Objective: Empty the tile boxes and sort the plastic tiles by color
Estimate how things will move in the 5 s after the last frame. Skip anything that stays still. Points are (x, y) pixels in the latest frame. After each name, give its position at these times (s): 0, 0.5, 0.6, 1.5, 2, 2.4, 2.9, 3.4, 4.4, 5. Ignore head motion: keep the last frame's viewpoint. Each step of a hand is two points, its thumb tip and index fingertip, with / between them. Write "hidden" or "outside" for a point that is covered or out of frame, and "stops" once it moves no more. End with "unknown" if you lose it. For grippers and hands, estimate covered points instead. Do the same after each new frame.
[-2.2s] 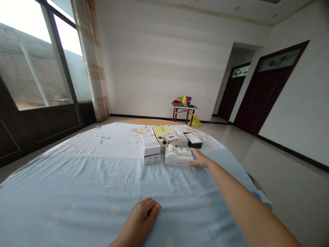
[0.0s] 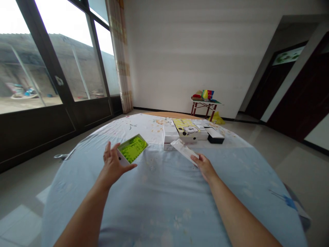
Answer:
shallow white box base: (132, 152) (132, 148) (133, 148) (123, 145) (134, 155) (140, 165) (114, 153) (97, 153) (91, 154) (91, 154)
white molded insert with cutouts: (186, 152) (184, 152) (184, 152) (182, 153) (170, 145) (142, 150) (114, 144) (97, 145) (93, 146) (93, 146)
deep white box base: (169, 145) (169, 145) (169, 145) (169, 145) (169, 145) (169, 145) (169, 145) (169, 145) (169, 145) (159, 165)
plain white box lid: (171, 133) (171, 133) (171, 133) (171, 133) (171, 133) (171, 133) (171, 133) (171, 133) (170, 136) (161, 150)
bunch of green plastic tiles: (133, 148) (138, 158) (140, 161) (125, 185) stops
left hand: (133, 162)/(119, 144) (128, 159)/(123, 157) (129, 159)/(123, 158) (114, 148)/(111, 148) (121, 149)/(125, 151) (123, 150)/(130, 155) (96, 147)/(97, 153) (89, 145)/(79, 147) (120, 153)/(121, 152) (144, 163)/(147, 145)
right hand: (192, 156)/(192, 153) (191, 157)/(191, 154) (191, 157)/(191, 154) (190, 158)/(190, 153) (180, 154)/(183, 142) (158, 157)/(158, 135) (178, 156)/(177, 154) (176, 157)/(176, 154) (170, 146)/(184, 135) (180, 167)/(181, 143)

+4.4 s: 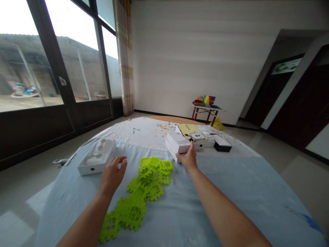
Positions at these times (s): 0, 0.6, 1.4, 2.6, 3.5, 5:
deep white box base: (177, 152) (177, 179) (148, 158) (156, 159) (164, 165) (133, 144)
plain white box lid: (178, 142) (175, 160) (188, 149) (186, 150) (176, 152) (125, 134)
bunch of red plastic tiles: hidden hidden (143, 154) (158, 180) stops
left hand: (127, 160)/(127, 159) (155, 173)/(156, 151) (141, 170)/(144, 137) (127, 168)/(143, 148) (149, 169)/(133, 140) (135, 145)/(109, 143)
right hand: (178, 153)/(192, 141) (194, 178)/(193, 151) (199, 162)/(203, 148) (198, 162)/(203, 149) (200, 163)/(195, 144) (190, 160)/(186, 160)

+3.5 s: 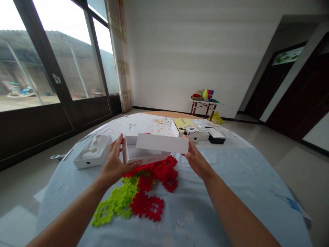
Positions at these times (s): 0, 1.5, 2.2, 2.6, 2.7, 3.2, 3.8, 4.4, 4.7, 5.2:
deep white box base: (145, 155) (124, 138) (122, 143) stops
plain white box lid: (162, 143) (118, 129) (119, 132) (119, 135) (123, 134) (121, 136) stops
bunch of red plastic tiles: (154, 180) (154, 180) (154, 180) (154, 180) (154, 180) (154, 180) (154, 180) (154, 180) (154, 170) (152, 167)
left hand: (139, 161)/(122, 134) (129, 140)/(103, 139) (114, 137)/(110, 135) (114, 134)/(113, 132) (121, 137)/(118, 133) (145, 140)/(146, 135) (154, 140)/(154, 142) (125, 159)/(129, 154) (137, 156)/(139, 155) (132, 145)/(135, 149)
right hand: (186, 154)/(184, 136) (182, 152)/(178, 153) (178, 156)/(177, 155) (178, 156)/(176, 156) (178, 156)/(176, 156) (179, 155)/(177, 156) (178, 158)/(176, 157) (178, 159)/(176, 159) (177, 161)/(176, 160) (160, 182)/(158, 169)

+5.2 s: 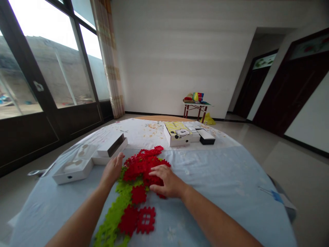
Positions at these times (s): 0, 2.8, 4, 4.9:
yellow and white cardboard box base: (178, 141) (171, 145) hidden (141, 139)
bunch of red plastic tiles: (144, 175) (148, 177) (153, 186) (151, 205)
bunch of gray plastic tiles: hidden (173, 143) hidden (143, 173)
left hand: (122, 154)/(126, 157) (118, 160)/(121, 158) (138, 177)/(143, 172) (110, 162)/(114, 162)
right hand: (151, 190)/(149, 177) (185, 143)/(184, 143) unknown

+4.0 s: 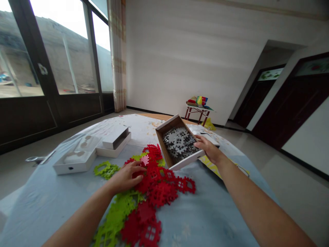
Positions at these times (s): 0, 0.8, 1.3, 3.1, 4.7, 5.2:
yellow and white cardboard box base: hidden (154, 138) (170, 130) (142, 133) (137, 134) (137, 134)
yellow Mickey Mouse lid: (221, 169) (221, 169) (221, 169) (221, 169) hidden (214, 140)
bunch of red plastic tiles: (156, 187) (154, 204) stops
left hand: (142, 176)/(147, 171) (114, 157)/(117, 157) stops

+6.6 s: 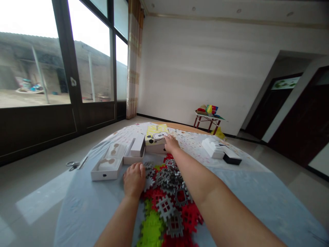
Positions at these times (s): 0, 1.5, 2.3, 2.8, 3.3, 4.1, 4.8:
shallow white box base: (108, 167) (108, 167) (108, 167) (112, 163) (123, 151) (116, 154) (116, 154)
white molded insert with cutouts: (110, 157) (110, 157) (110, 157) (113, 154) (123, 144) (120, 146) (120, 146)
small white box base: (213, 152) (213, 154) (220, 172) (220, 172) (223, 172) (218, 179) (190, 164)
white molded insert: (213, 146) (213, 146) (221, 162) (221, 163) (224, 163) (209, 155) (139, 148)
bunch of blue plastic tiles: hidden hidden hidden hidden hidden (219, 175) (187, 168)
left hand: (143, 165)/(143, 166) (151, 165)/(149, 161) (143, 156)/(140, 155) (111, 162)/(92, 162) (127, 150)/(117, 147) (202, 166)/(199, 146) (146, 159)/(139, 159)
right hand: (166, 144)/(164, 136) (214, 157)/(227, 151) (225, 179)/(235, 169) (222, 179)/(235, 168) (225, 178)/(239, 166) (228, 187)/(236, 161) (203, 181)/(200, 163)

